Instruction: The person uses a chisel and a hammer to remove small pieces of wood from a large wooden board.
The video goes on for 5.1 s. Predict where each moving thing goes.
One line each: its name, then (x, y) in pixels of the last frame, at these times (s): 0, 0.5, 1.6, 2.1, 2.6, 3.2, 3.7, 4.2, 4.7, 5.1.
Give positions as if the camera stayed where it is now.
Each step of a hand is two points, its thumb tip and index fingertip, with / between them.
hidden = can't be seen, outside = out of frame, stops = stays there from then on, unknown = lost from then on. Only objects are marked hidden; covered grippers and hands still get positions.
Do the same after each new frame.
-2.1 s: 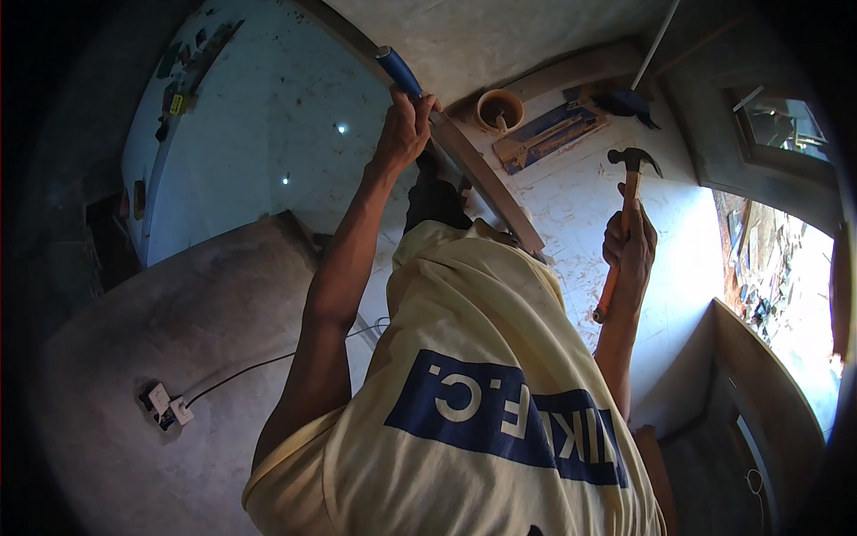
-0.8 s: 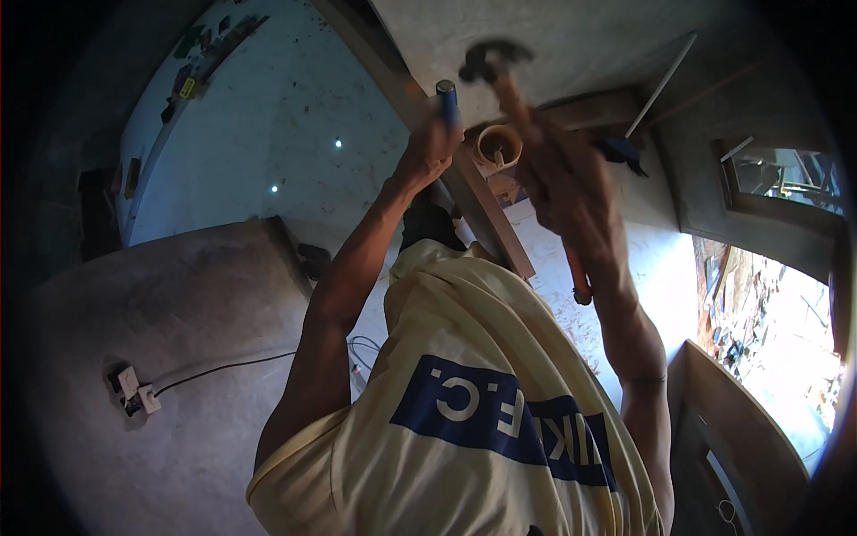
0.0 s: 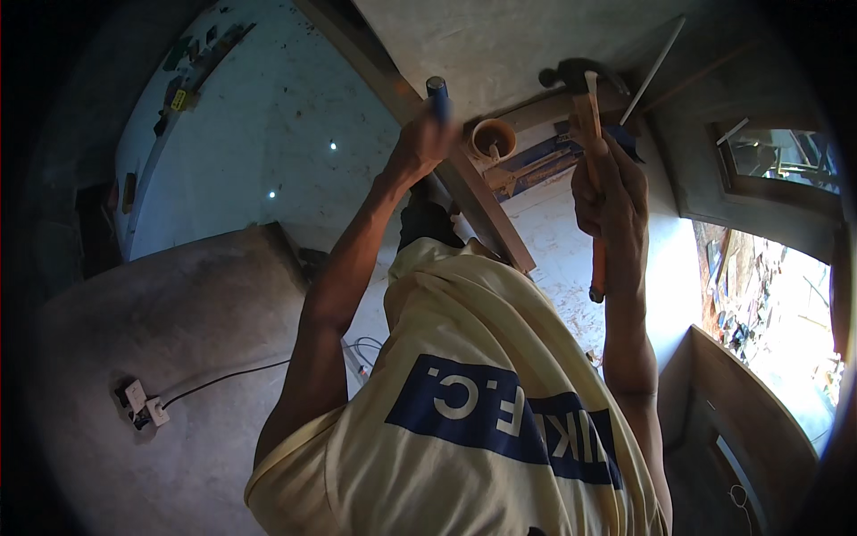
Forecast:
blue-handled chisel: (441, 110) (411, 103) (439, 110) (449, 110) (408, 118) (445, 100) (447, 103) (457, 104) (458, 106) (408, 119)
claw hammer with orange handle: (595, 154) (612, 199) (578, 191) (522, 105) (606, 167) (618, 202) (608, 199) (583, 181) (534, 123) (615, 170)
left hand: (454, 123)/(446, 116) (439, 110)/(431, 107) (455, 121)/(447, 113) (458, 122)/(450, 116) (442, 123)/(436, 119) (460, 115)/(451, 106) (463, 117)/(453, 110) (464, 118)/(456, 110) (469, 118)/(459, 113) (437, 122)/(431, 116)
right hand: (602, 140)/(572, 125) (619, 182)/(596, 165) (586, 175)/(562, 162) (516, 107)/(499, 79) (613, 154)/(586, 134) (630, 185)/(607, 166) (618, 181)/(596, 164) (593, 163)/(571, 147) (542, 108)/(530, 90) (626, 154)/(599, 131)

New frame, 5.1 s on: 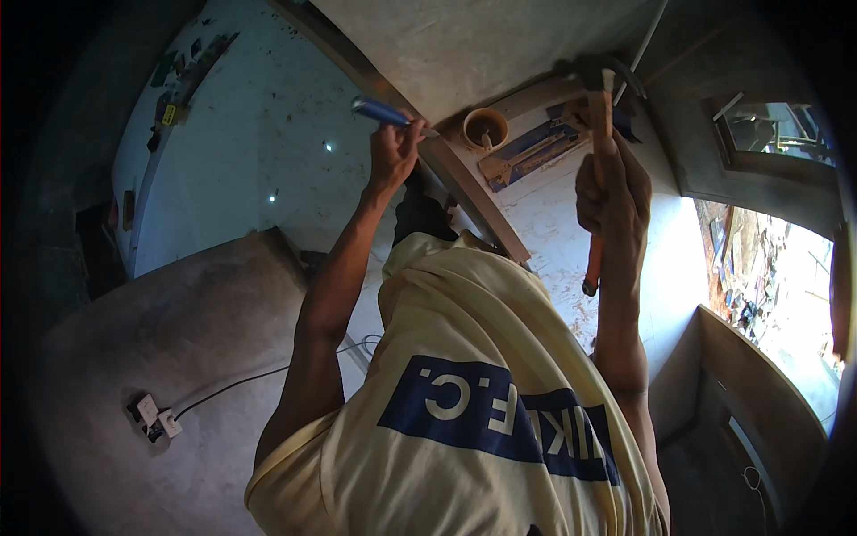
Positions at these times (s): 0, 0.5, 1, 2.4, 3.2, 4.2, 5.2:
blue-handled chisel: (392, 117) (403, 116) (412, 111) (427, 113) (426, 97) (431, 109) (427, 102)
claw hammer with orange handle: (603, 154) (594, 180) (588, 178) (555, 102) (587, 160) (546, 158) (535, 161)
left hand: (422, 118)/(416, 111) (429, 122)/(421, 119) (432, 122)/(426, 117) (442, 123)/(433, 115) (442, 111)/(434, 104) stops
right hand: (612, 137)/(584, 115) (604, 162)/(580, 143) (597, 159)/(572, 141) (557, 91)/(523, 65) (597, 147)/(570, 126) (553, 146)/(530, 130) (538, 150)/(515, 144)

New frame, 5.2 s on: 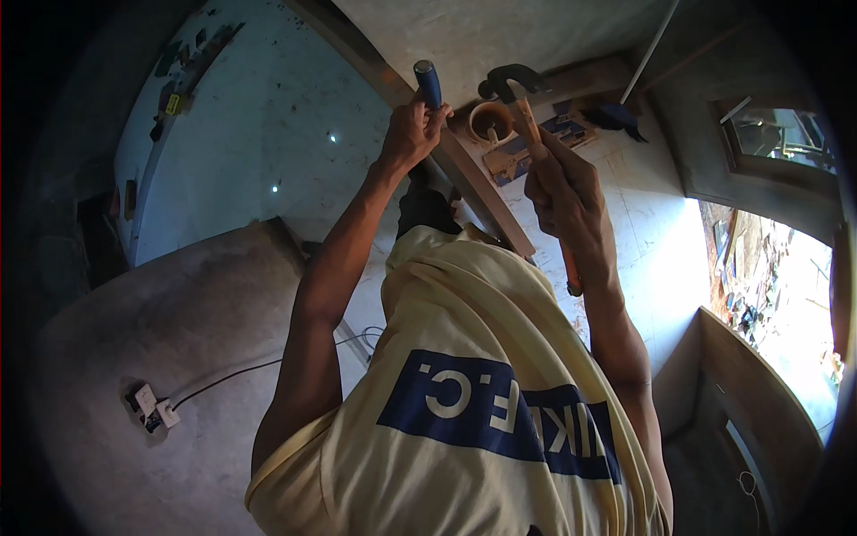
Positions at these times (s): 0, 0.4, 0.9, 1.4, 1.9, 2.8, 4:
blue-handled chisel: (431, 94) (444, 97) (441, 99) (386, 127) (394, 132) (314, 80) (358, 53)
claw hammer with orange handle: (540, 154) (608, 44) (558, 99) (542, 113) (568, 162) (565, 174) (578, 168)
left hand: (450, 106)/(440, 100) (454, 107)/(445, 99) (454, 111)/(445, 100) (419, 122)/(421, 121) (418, 125)/(415, 119) (339, 79)/(336, 71) (382, 63)/(376, 60)
right hand: (543, 144)/(520, 137) (575, 78)/(536, 57) (564, 81)/(533, 57) (545, 134)/(533, 140) (571, 147)/(550, 131) (571, 160)/(549, 155) (584, 148)/(565, 141)

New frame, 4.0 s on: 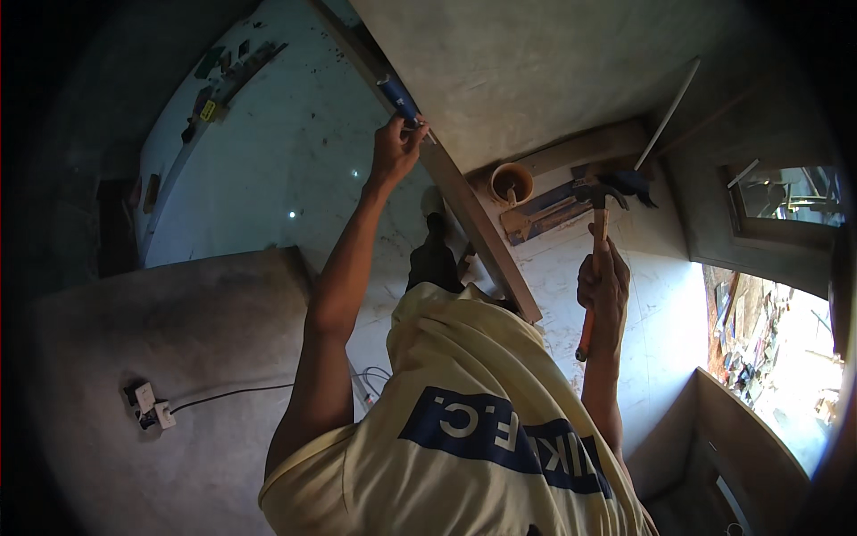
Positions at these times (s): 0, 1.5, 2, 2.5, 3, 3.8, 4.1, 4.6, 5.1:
blue-handled chisel: (404, 106) (422, 116) (429, 116) (428, 117) (410, 101) (419, 110) (425, 109) stops
claw hammer with orange handle: (599, 252) (547, 198) (468, 115) (584, 160) (604, 205) (601, 211) (561, 188) (478, 88) (592, 160)
left hand: (426, 120)/(420, 115) (436, 130)/(432, 125) (438, 132)/(436, 127) (441, 128)/(435, 124) (432, 116)/(427, 111) (436, 123)/(431, 119) stops
right hand: (608, 236)/(589, 224) (555, 183)/(540, 172) (466, 91)/(453, 78) (586, 146)/(565, 131) (613, 189)/(594, 170) (607, 192)/(588, 174) (563, 173)/(547, 159) (474, 81)/(459, 73) (596, 147)/(572, 131)

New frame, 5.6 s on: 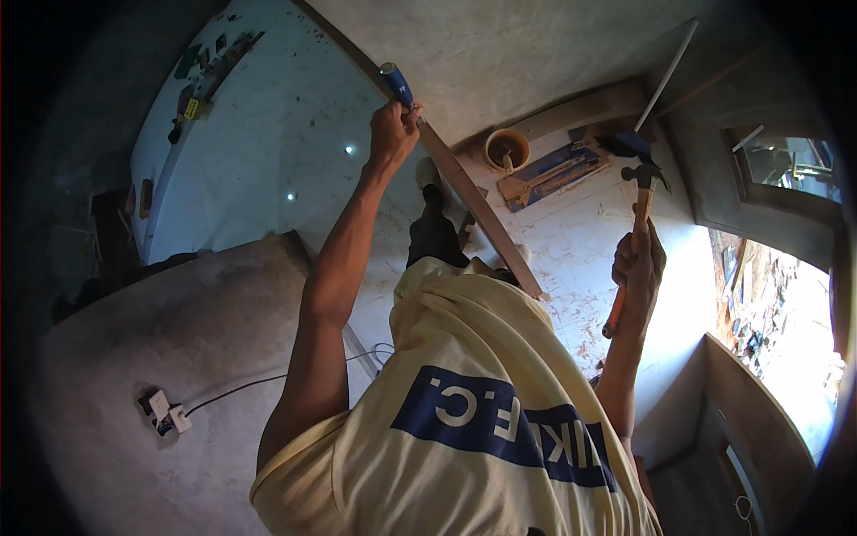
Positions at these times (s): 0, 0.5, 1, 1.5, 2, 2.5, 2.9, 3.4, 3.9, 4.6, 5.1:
blue-handled chisel: (402, 92) (382, 87) (404, 85) (412, 86) (415, 83) (393, 91) (379, 97) (371, 91) (369, 79) (378, 85) (395, 79)
claw hammer with orange handle: (637, 232) (617, 229) (614, 229) (541, 114) (502, 68) (618, 212) (613, 247) (609, 238) (613, 243) (621, 256) (620, 258)
left hand: (419, 105)/(417, 101) (411, 96)/(402, 91) (424, 98)/(419, 95) (427, 101)/(423, 97) (429, 100)/(425, 95) (419, 93)/(413, 87) (411, 105)/(401, 101) (411, 102)/(393, 95) (408, 93)/(393, 78) (414, 101)/(405, 98) (420, 100)/(413, 95)
right hand: (643, 216)/(628, 203) (623, 214)/(609, 199) (620, 215)/(606, 200) (550, 108)/(529, 81) (486, 48)/(470, 37) (621, 190)/(606, 171) (618, 230)/(602, 220) (612, 224)/(598, 212) (618, 229)/(603, 217) (627, 241)/(613, 230) (625, 242)/(612, 232)

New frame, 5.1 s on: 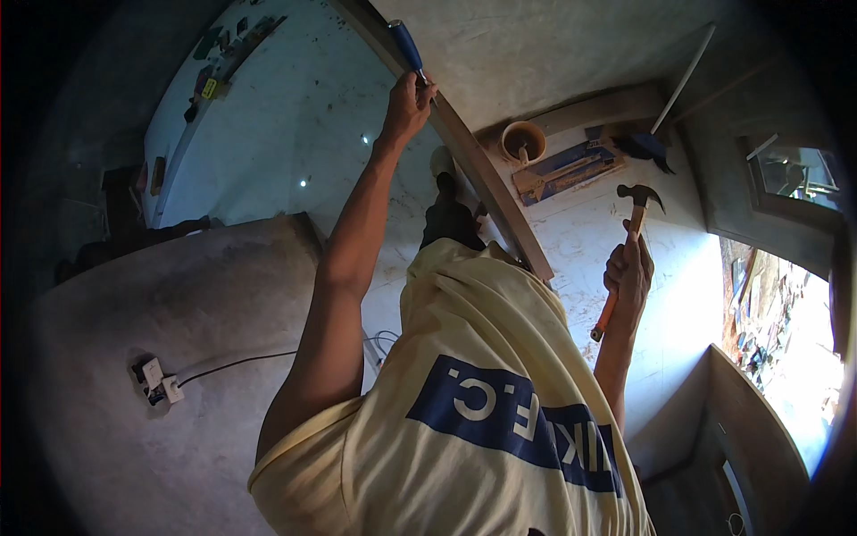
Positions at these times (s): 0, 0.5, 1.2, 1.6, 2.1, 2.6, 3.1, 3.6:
blue-handled chisel: (414, 60) (420, 60) (418, 64) (422, 71) (426, 73) (439, 70) (437, 71) (404, 55)
claw hammer with orange handle: (631, 247) (631, 246) (629, 245) (624, 240) (549, 140) (443, 52) (534, 87) (597, 148)
right hand: (636, 230)/(623, 220) (636, 230)/(623, 218) (634, 229)/(621, 217) (627, 220)/(614, 211) (549, 125)/(533, 117) (420, 52)/(421, 43) (525, 73)/(509, 65) (601, 132)/(579, 123)

